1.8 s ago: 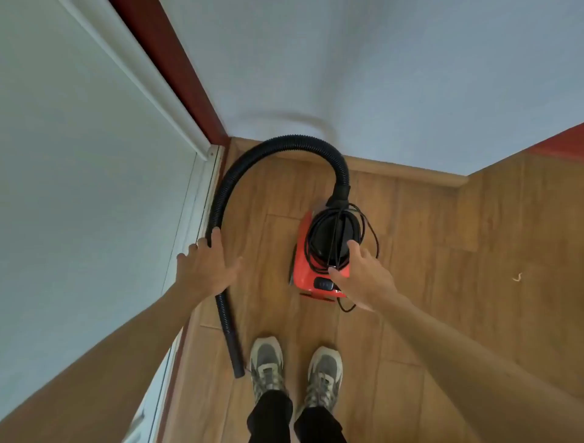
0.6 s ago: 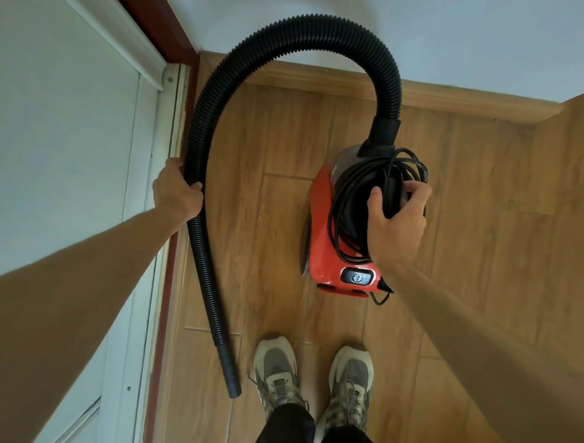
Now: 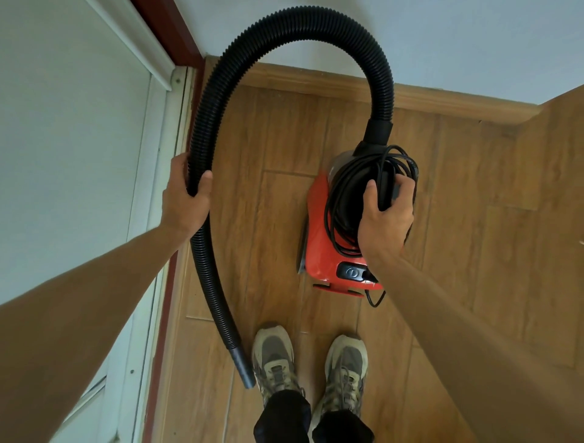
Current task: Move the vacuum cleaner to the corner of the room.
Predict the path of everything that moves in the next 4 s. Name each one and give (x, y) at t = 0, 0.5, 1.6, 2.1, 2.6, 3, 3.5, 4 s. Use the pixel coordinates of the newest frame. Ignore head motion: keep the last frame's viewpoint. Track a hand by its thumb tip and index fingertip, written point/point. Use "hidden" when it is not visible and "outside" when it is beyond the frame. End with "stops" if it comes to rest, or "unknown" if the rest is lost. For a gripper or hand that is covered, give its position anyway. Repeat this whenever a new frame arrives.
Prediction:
red canister vacuum cleaner: (354, 224) (435, 264) hidden hidden hidden hidden hidden hidden
black ribbed vacuum hose: (228, 71) outside hidden hidden hidden hidden hidden hidden
black power plug with cord: (371, 276) (473, 347) hidden hidden hidden hidden hidden hidden
left hand: (209, 172)/(195, 155) (178, 131)/(153, 94) unknown
right hand: (375, 181)/(383, 179) (482, 170)/(499, 164) unknown

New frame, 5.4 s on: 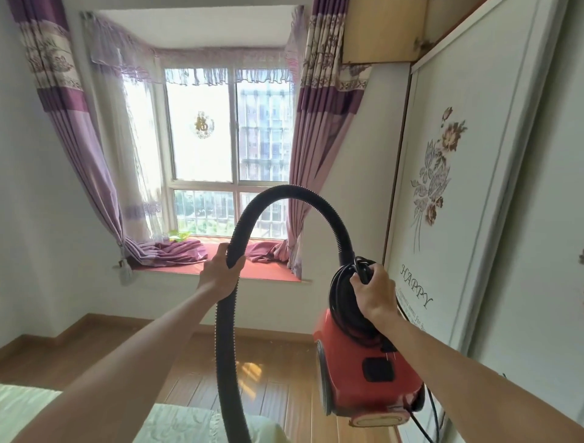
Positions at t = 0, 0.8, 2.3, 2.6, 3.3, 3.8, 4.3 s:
red canister vacuum cleaner: (367, 345) (352, 284) (288, 232) (263, 236) (209, 231) (183, 228) (161, 228)
black ribbed vacuum hose: (245, 224) (268, 210) (223, 198) (196, 204) (134, 203) (110, 202) (89, 204)
black power plug with cord: (388, 347) (366, 284) (294, 232) (269, 233) (215, 228) (189, 225) (167, 226)
left hand: (243, 257)/(233, 249) (269, 228)/(262, 225) (228, 212)/(219, 212) (203, 216)/(193, 216) (143, 216)/(134, 218) (120, 214)/(111, 216) (100, 214)/(91, 217)
right hand: (353, 272)/(362, 273) (343, 240)/(348, 240) (275, 212)/(277, 212) (249, 215)/(251, 216) (192, 213)/(194, 212) (166, 211)/(166, 212) (144, 212)/(143, 213)

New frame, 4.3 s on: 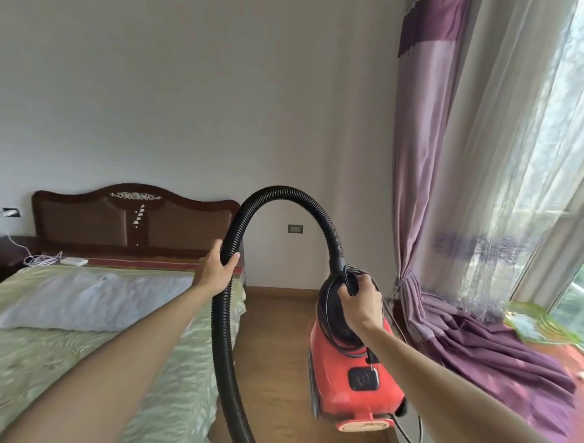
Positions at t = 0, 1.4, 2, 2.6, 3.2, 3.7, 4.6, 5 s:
red canister vacuum cleaner: (354, 352) (301, 275) (305, 293) (303, 323) (305, 340) (312, 344) (321, 355) (316, 357)
black ribbed vacuum hose: (238, 224) (256, 215) (270, 248) (279, 281) (291, 301) (307, 305) (339, 321) (344, 331)
black power plug with cord: (372, 357) (308, 274) (309, 294) (304, 324) (305, 341) (309, 346) (312, 357) (307, 357)
left hand: (237, 252)/(228, 249) (254, 232)/(249, 230) (266, 263)/(261, 260) (274, 296)/(269, 292) (284, 314)/(281, 309) (297, 318)/(294, 313) (325, 326)/(327, 321) (328, 333)/(332, 328)
right hand: (345, 286)/(351, 283) (304, 252)/(308, 251) (305, 285)/(309, 285) (307, 320)/(311, 321) (312, 339)/(315, 342) (321, 345)/(323, 348) (331, 362)/(332, 366) (329, 369)/(329, 372)

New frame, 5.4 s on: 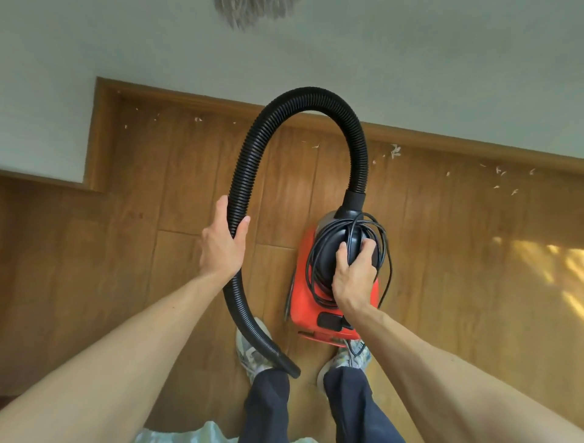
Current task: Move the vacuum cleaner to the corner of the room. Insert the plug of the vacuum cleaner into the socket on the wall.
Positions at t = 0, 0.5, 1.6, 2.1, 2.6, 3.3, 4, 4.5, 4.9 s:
black ribbed vacuum hose: (254, 144) (264, 144) (266, 149) stops
left hand: (244, 214)/(226, 194) (261, 214)/(244, 196) (262, 201)/(220, 164) unknown
right hand: (347, 242)/(354, 243) (344, 248)/(352, 245) (343, 252)/(368, 224) unknown

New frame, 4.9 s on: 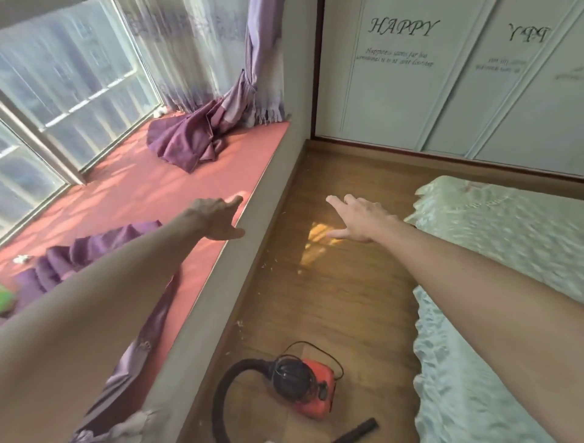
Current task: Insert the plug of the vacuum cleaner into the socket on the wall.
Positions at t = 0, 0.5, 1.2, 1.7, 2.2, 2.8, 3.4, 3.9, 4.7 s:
black power plug with cord: (322, 387) (322, 387) (322, 387) (322, 387) (325, 377) (355, 348) (457, 264) outside hidden
left hand: (245, 227)/(239, 193) (287, 310)/(283, 280) (288, 388)/(290, 363) (282, 389)/(283, 370) (274, 377)/(281, 371) (302, 363)/(307, 360) (385, 301)/(389, 299) (545, 182)/(557, 184) unknown
right hand: (327, 233)/(331, 200) (336, 334)/(342, 307) (319, 411)/(329, 392) (311, 388)/(321, 390) (318, 376)/(316, 380) (348, 349)/(344, 350) (450, 270)/(446, 273) outside unknown

